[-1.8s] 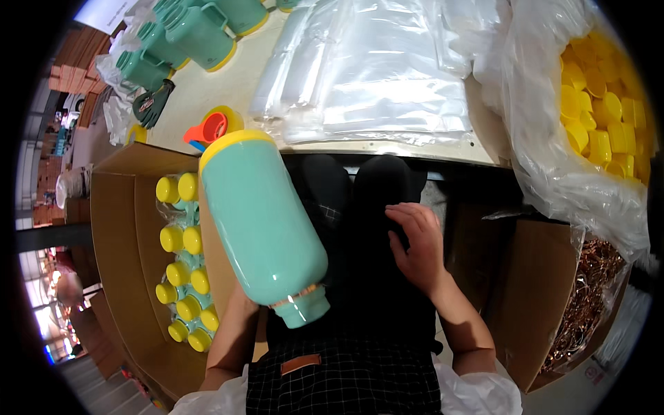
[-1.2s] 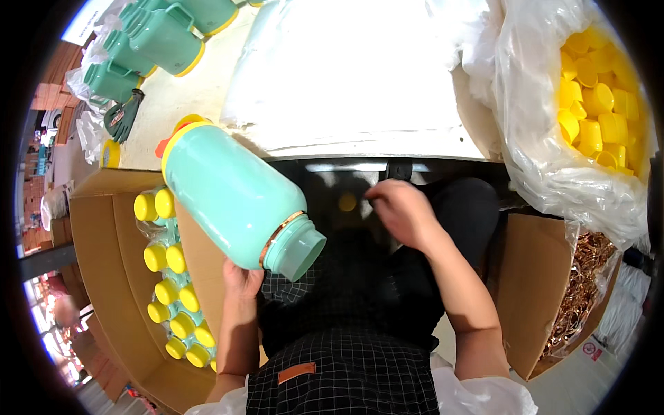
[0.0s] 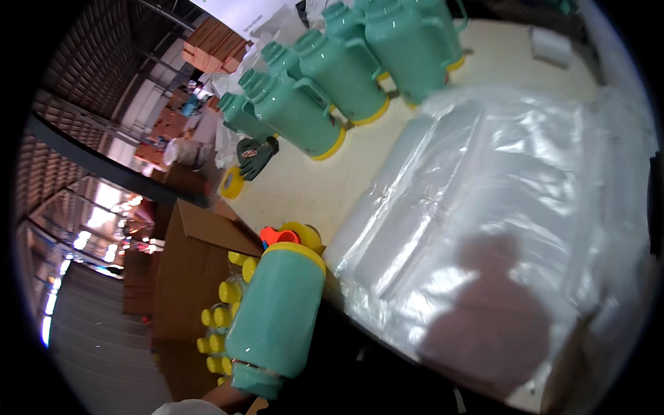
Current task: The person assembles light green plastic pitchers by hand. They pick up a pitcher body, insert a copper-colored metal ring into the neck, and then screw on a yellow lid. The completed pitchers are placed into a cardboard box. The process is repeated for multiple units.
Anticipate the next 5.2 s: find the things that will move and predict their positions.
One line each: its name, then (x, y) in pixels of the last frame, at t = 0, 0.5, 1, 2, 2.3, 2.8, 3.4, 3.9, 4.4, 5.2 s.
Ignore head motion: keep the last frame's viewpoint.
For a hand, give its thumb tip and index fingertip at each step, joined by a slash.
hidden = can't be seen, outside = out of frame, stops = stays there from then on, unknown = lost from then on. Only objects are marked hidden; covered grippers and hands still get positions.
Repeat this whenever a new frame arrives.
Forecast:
light green pitcher with yellow base: (278, 314) (338, 319) outside outside outside (327, 362) (236, 303) (217, 310) stops
light green pitcher with yellow base: (296, 114) (296, 114) (296, 114) (296, 114) (296, 114) (296, 114) (296, 114) (296, 114) (263, 168) (332, 411)
yellow plastic lid: hidden outside outside hidden hidden outside (220, 297) (213, 302) stops
clear plastic bag: hidden hidden hidden (504, 397) (470, 403) (307, 360) (236, 304) hidden hidden hidden
left hand: (283, 359)/(299, 343) (300, 371)/(299, 321) outside (447, 400)/(448, 403) (411, 394)/(420, 381) (288, 404)/(281, 395) (235, 310)/(235, 306) (221, 160)/(209, 135) (191, 169)/(184, 147) outside/(363, 389)
right hand: (435, 337)/(446, 329) outside outside (450, 409)/(463, 398) outside outside/(335, 404) (274, 387)/(277, 363) (184, 408)/(169, 398) outside unknown

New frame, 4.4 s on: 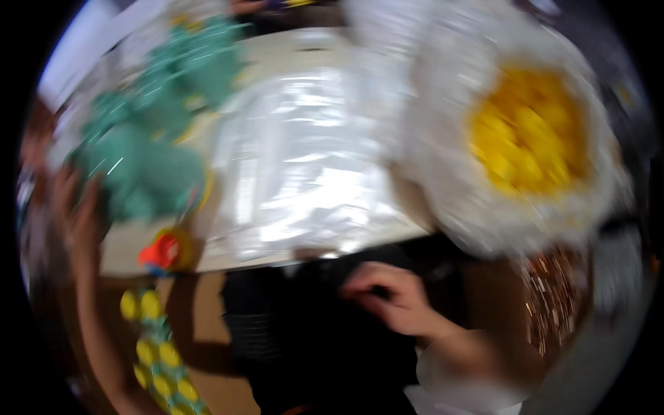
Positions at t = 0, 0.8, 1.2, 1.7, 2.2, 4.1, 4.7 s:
light green pitcher with yellow base: (145, 174) (295, 348) (299, 339) (308, 346) (312, 350) (311, 348) (305, 345)
copper-colored metal ring: hidden (553, 290) (545, 295) (559, 295) (306, 316) (304, 333) (295, 322)
left hand: (96, 182)/(88, 164) (292, 322)/(295, 282) (288, 301)/(289, 281) (292, 307)/(289, 285) (282, 325)/(279, 298) (282, 312)/(295, 307) (268, 307)/(292, 300)
right hand: (361, 299)/(349, 291) (551, 291)/(550, 289) (531, 305)/(534, 309) (552, 299)/(556, 296) (319, 299)/(306, 295) (342, 193)/(342, 172) (326, 186)/(337, 163)

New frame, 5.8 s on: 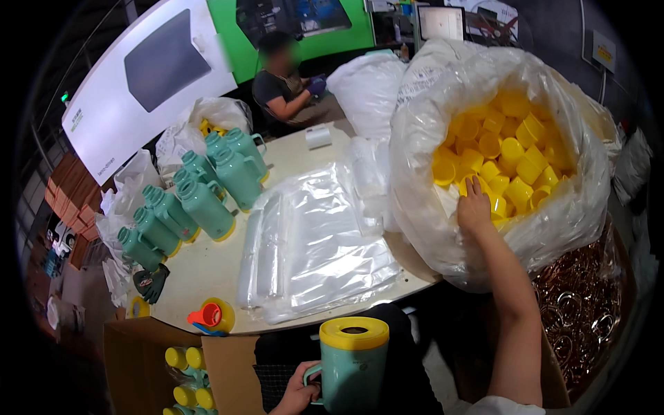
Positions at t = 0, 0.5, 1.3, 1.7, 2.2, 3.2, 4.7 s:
light green pitcher with yellow base: (353, 368) (294, 335) (350, 386) (352, 385) (352, 385) (177, 410) hidden
light green pitcher with yellow base: (205, 209) (205, 209) (205, 209) (205, 209) (205, 209) (205, 209) (311, 390)
yellow plastic lid: (472, 187) (397, 354) hidden hidden outside (160, 406) hidden
clear plastic bag: hidden hidden (321, 265) (331, 285) (356, 328) (177, 410) hidden
left hand: (313, 396)/(318, 368) (287, 370)/(279, 351) (338, 279)/(334, 279) (321, 295)/(331, 302) (317, 340)/(305, 324) outside (286, 337)/(298, 329)
right hand: (464, 215)/(463, 210) (406, 355)/(396, 320) (360, 350)/(349, 338) (354, 306)/(355, 303) (406, 335)/(403, 330) outside/(262, 396) (556, 301)/(558, 302)

